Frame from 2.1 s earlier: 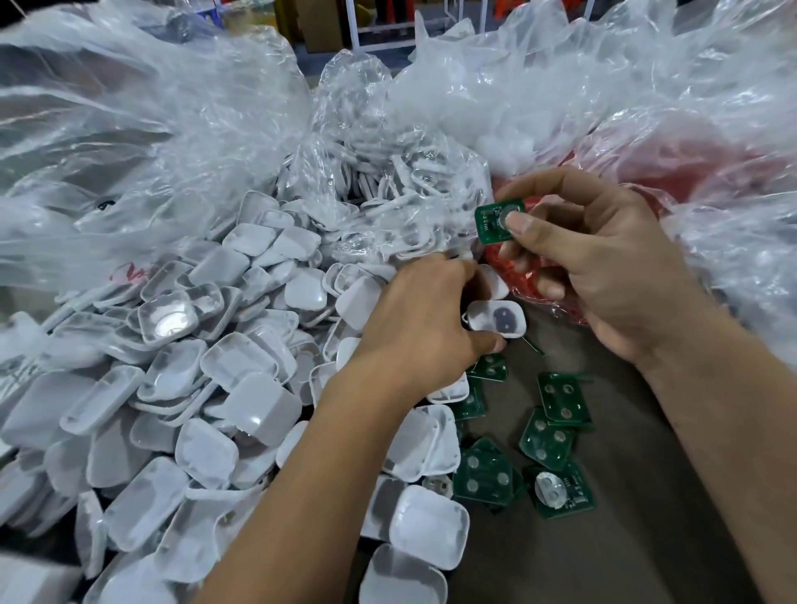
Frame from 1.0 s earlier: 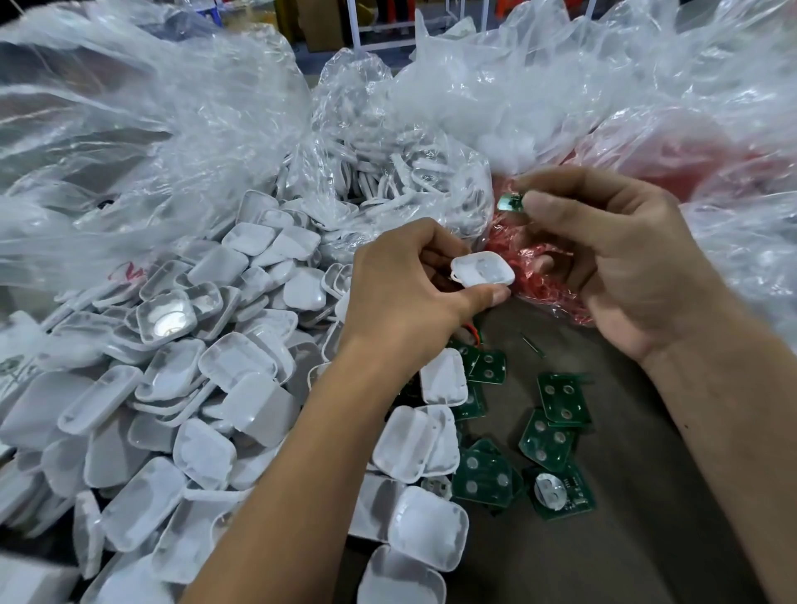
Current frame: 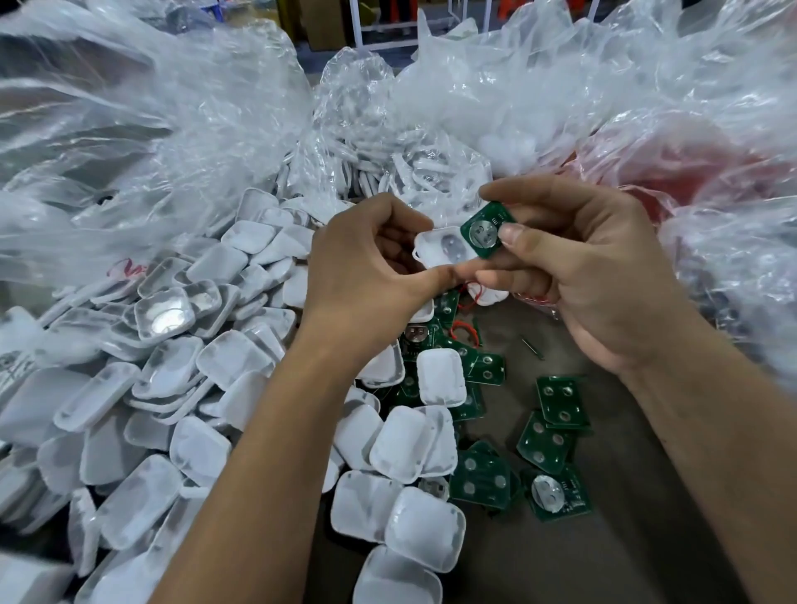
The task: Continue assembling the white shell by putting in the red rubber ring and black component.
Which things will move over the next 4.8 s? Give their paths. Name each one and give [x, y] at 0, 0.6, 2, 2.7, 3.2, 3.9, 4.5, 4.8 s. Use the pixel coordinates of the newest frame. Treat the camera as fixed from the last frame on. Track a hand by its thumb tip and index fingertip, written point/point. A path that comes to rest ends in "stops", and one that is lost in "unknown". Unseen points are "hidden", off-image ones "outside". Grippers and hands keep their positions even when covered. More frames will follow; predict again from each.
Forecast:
green circuit board: [488, 229] [490, 218] [477, 229] [475, 231] [472, 237] [486, 240] [478, 240] [477, 246]
white shell with red-rimmed black insert: [445, 248] [452, 246] [461, 242] [460, 241] [464, 241] [483, 241] [476, 242] [475, 246]
left hand: [466, 270]/[428, 237] [480, 271]/[437, 227] [503, 260]/[446, 227] [502, 258]/[448, 225] [497, 260]/[447, 228] [494, 268]/[468, 225] [463, 245]/[460, 244] [460, 246]/[459, 248]
right hand: [500, 234]/[485, 201] [499, 228]/[501, 196] [491, 229]/[494, 198] [487, 228]/[489, 199] [481, 227]/[487, 213] [485, 243]/[500, 244] [496, 237]/[494, 234] [512, 213]/[497, 244]

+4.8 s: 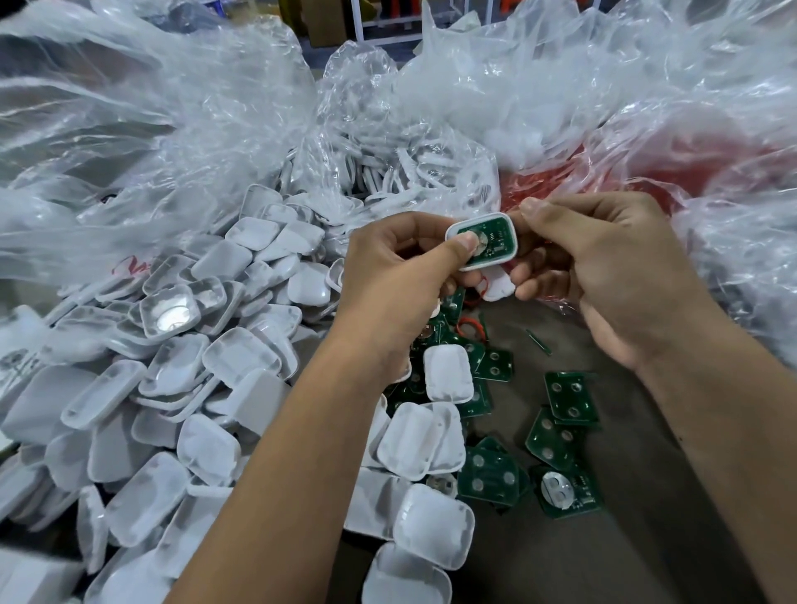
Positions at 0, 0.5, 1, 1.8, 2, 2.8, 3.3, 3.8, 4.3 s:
left hand: [467, 241]/[465, 242] [467, 236]/[471, 220] [454, 221]/[467, 213] [458, 247]/[465, 225] [458, 247]/[470, 230] [454, 251]/[470, 229] [453, 252]/[468, 232] [456, 257]/[471, 234] [456, 248]/[467, 226]
right hand: [520, 207]/[505, 238] [495, 240]/[510, 247] [496, 232]/[515, 242] [479, 248]/[481, 219] [475, 246]/[485, 227] [479, 253]/[484, 236] [478, 254]/[482, 235] [476, 254]/[483, 233] [504, 221]/[498, 216]

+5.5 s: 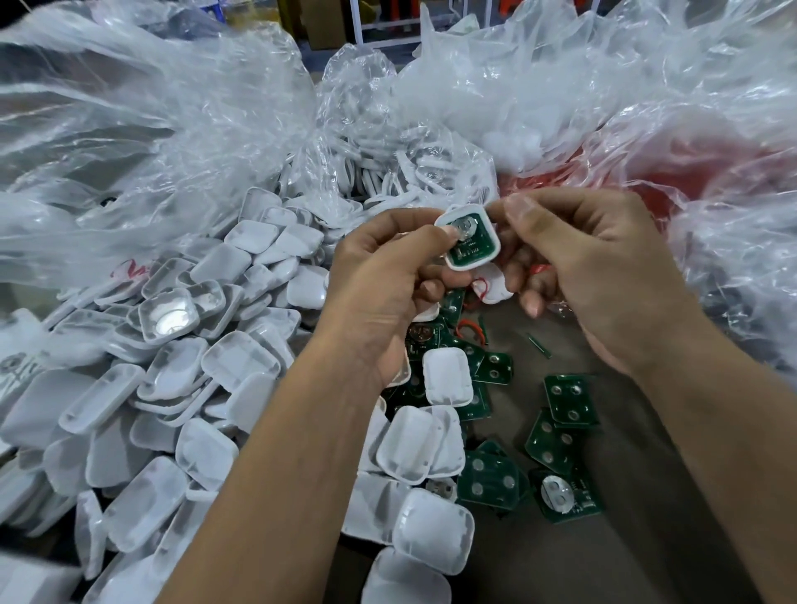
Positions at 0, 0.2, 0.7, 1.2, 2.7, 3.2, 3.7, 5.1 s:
green circuit board: [470, 239] [465, 235] [478, 237] [480, 213] [383, 182] [382, 181] [448, 213] [353, 160]
white shell with red-rimmed black insert: [468, 237] [461, 233] [474, 236] [475, 212] [381, 184] [380, 185] [444, 214] [347, 165]
white plastic shell piece: hidden hidden hidden hidden hidden hidden [544, 215] [430, 166]
left hand: [455, 237]/[448, 228] [449, 237]/[434, 231] [466, 241]/[443, 237] [470, 235]/[488, 180] [395, 202]/[382, 165] [390, 198]/[383, 164] [461, 235]/[444, 189] [350, 176]/[354, 145]
right hand: [507, 205]/[487, 226] [449, 259]/[470, 230] [456, 262]/[472, 238] [483, 240]/[480, 193] [401, 198]/[381, 199] [422, 186]/[420, 194] [556, 189]/[487, 180] [447, 170]/[446, 156]

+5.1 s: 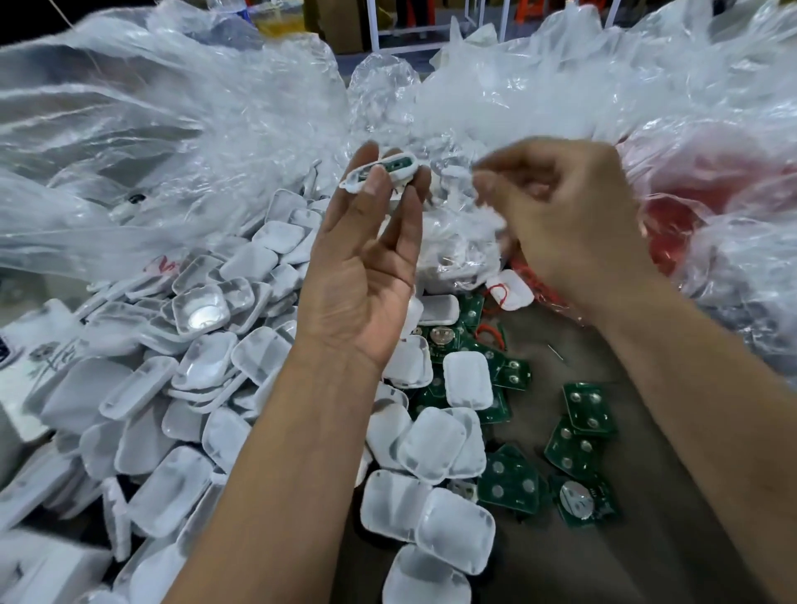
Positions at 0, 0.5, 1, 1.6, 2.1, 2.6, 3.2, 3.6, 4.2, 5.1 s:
green circuit board: [387, 167] [379, 168] [393, 172] [400, 178] [416, 191] [485, 242] hidden hidden hidden hidden
white shell with red-rimmed black insert: [381, 172] [370, 174] [384, 178] [391, 183] [412, 195] [481, 243] [490, 247] [491, 250] [496, 252] [487, 242]
white back cover: [468, 380] [481, 397] [489, 309] [488, 337] [493, 276] [521, 222] [501, 240] [500, 244] [502, 248] [489, 236]
left hand: [386, 183]/[388, 152] [377, 182]/[378, 152] [388, 188]/[392, 158] [398, 193]/[399, 162] [428, 211]/[414, 166] [493, 275]/[483, 214] [508, 279]/[499, 217] [511, 278]/[499, 217] [514, 282]/[503, 221] [493, 254]/[478, 225]
right hand: [476, 179]/[474, 165] [453, 378]/[456, 366] [504, 305]/[500, 295] [475, 368]/[475, 306] [504, 312]/[481, 251] [524, 255]/[525, 194] [513, 271]/[505, 223] [512, 273]/[505, 224] [513, 275]/[505, 230] [509, 250]/[503, 222]

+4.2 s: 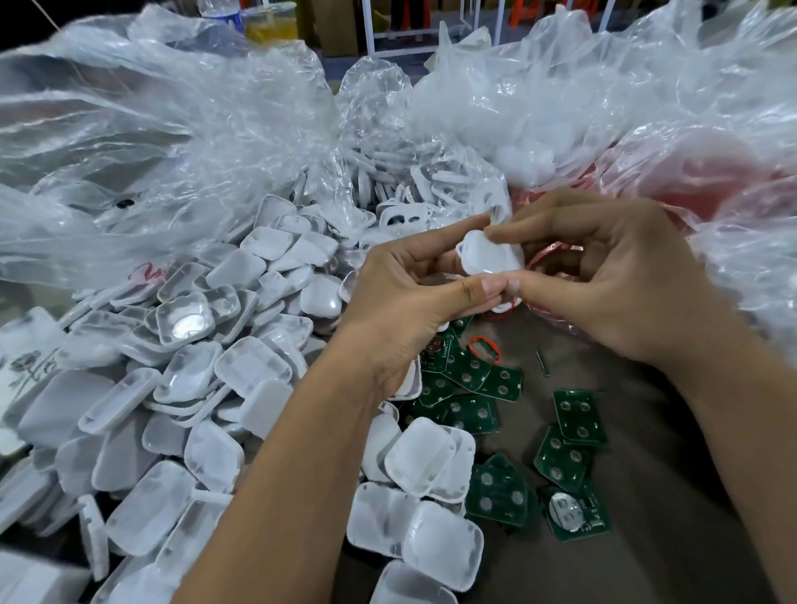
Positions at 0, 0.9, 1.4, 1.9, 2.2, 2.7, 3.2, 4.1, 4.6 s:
white shell with red-rimmed black insert: [486, 258] [477, 248] [475, 255] [482, 257] [484, 253] [480, 256] [507, 236] [480, 254] [142, 168]
white back cover: [492, 254] [479, 242] [478, 249] [484, 252] [485, 248] [481, 251] hidden hidden hidden
left hand: [503, 289]/[493, 226] [483, 259]/[468, 230] [478, 267]/[472, 243] [473, 256]/[475, 239] [465, 241]/[471, 228] [463, 234]/[474, 235] [470, 229]/[478, 241] [460, 228]/[465, 253] [306, 205]/[308, 208]
right hand: [503, 281]/[495, 235] [499, 256]/[492, 227] [492, 263]/[488, 239] [496, 264]/[495, 233] [496, 247]/[494, 229] [489, 243]/[494, 232] [526, 212]/[508, 241] [492, 237]/[465, 264] [171, 147]/[172, 174]

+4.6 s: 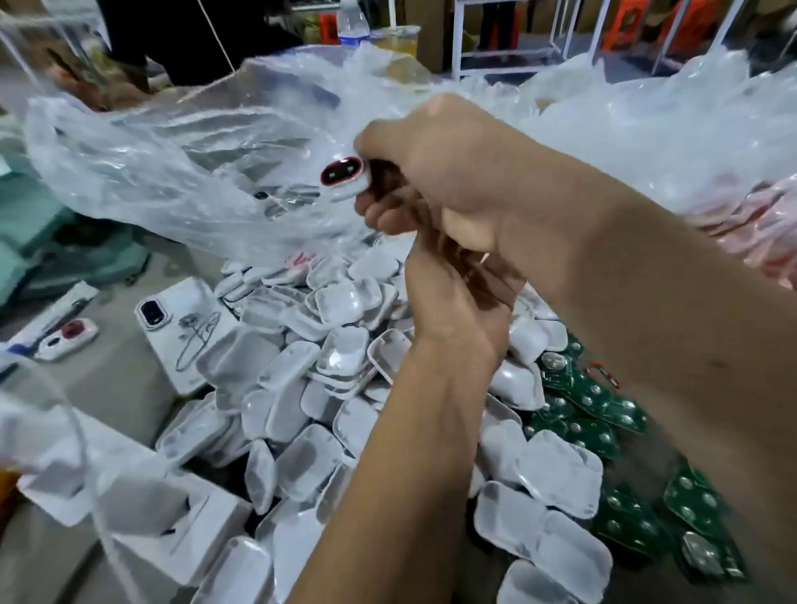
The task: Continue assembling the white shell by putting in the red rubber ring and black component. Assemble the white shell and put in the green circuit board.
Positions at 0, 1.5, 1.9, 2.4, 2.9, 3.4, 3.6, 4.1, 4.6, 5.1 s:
clear bag of red rings: [747, 230] [747, 230] [747, 230] [747, 230] [747, 230] [747, 230] [747, 230] [752, 288] [753, 294] outside
white shell with oval opening: hidden hidden hidden hidden hidden hidden hidden hidden [525, 189] [571, 273]
left hand: [456, 218]/[469, 221] outside outside [779, 287]/[782, 308] [733, 320]/[752, 319] [687, 288]/[698, 300] [605, 235]/[606, 221] [539, 257]/[545, 227] [552, 163]/[537, 186] [585, 284]/[593, 293]
right hand: [367, 158]/[370, 182] outside outside outside outside outside outside outside outside [621, 352]/[609, 326]

